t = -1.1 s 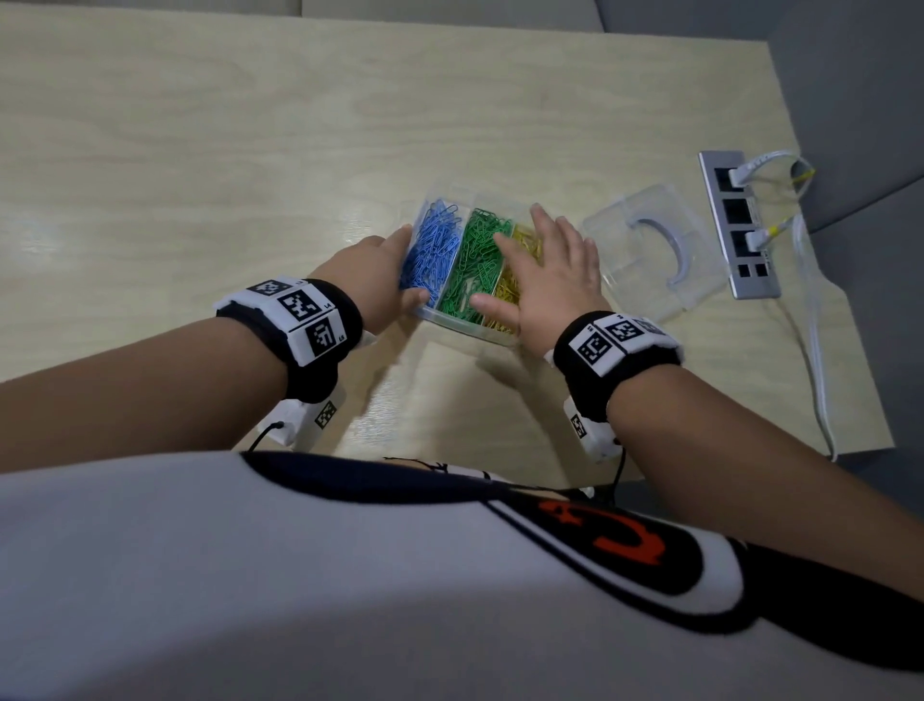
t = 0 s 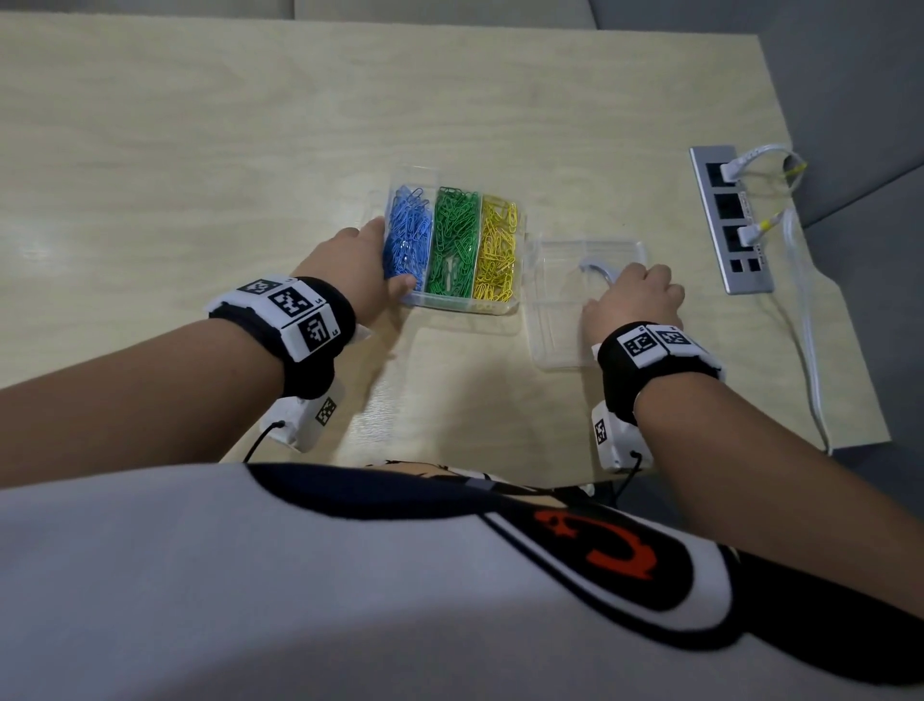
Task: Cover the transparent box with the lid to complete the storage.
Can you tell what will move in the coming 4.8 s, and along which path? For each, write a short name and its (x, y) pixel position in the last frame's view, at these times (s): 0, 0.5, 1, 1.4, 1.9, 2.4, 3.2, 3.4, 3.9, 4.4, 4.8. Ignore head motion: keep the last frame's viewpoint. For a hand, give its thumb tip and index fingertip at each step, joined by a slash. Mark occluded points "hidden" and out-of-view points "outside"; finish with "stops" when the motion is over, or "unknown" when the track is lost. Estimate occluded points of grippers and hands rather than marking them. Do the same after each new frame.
transparent box of colored paper clips: (453, 246) (453, 248) (453, 249) (454, 250) (466, 275) stops
clear plastic lid with handle: (588, 302) (578, 313) (588, 340) (602, 309) (568, 204) (472, 274) (482, 252) (488, 249) (458, 251) (465, 260) (464, 256)
left hand: (408, 280)/(376, 231) (409, 281)/(376, 234) (409, 281)/(376, 232) (412, 279)/(379, 237) (392, 265)/(397, 262) (414, 243)/(405, 249) (408, 229)/(386, 209) (422, 207)/(407, 170) (380, 188)/(376, 213) (392, 234)/(368, 257) (397, 230)/(375, 223)
right hand: (609, 304)/(630, 285) (597, 317)/(628, 292) (618, 320)/(640, 296) (636, 290)/(662, 280) (628, 186)/(629, 157) (491, 254)/(497, 221) (569, 225)/(568, 219) (574, 197)/(558, 182) (549, 242)/(551, 239) (543, 255)/(542, 243) (544, 244)/(551, 248)

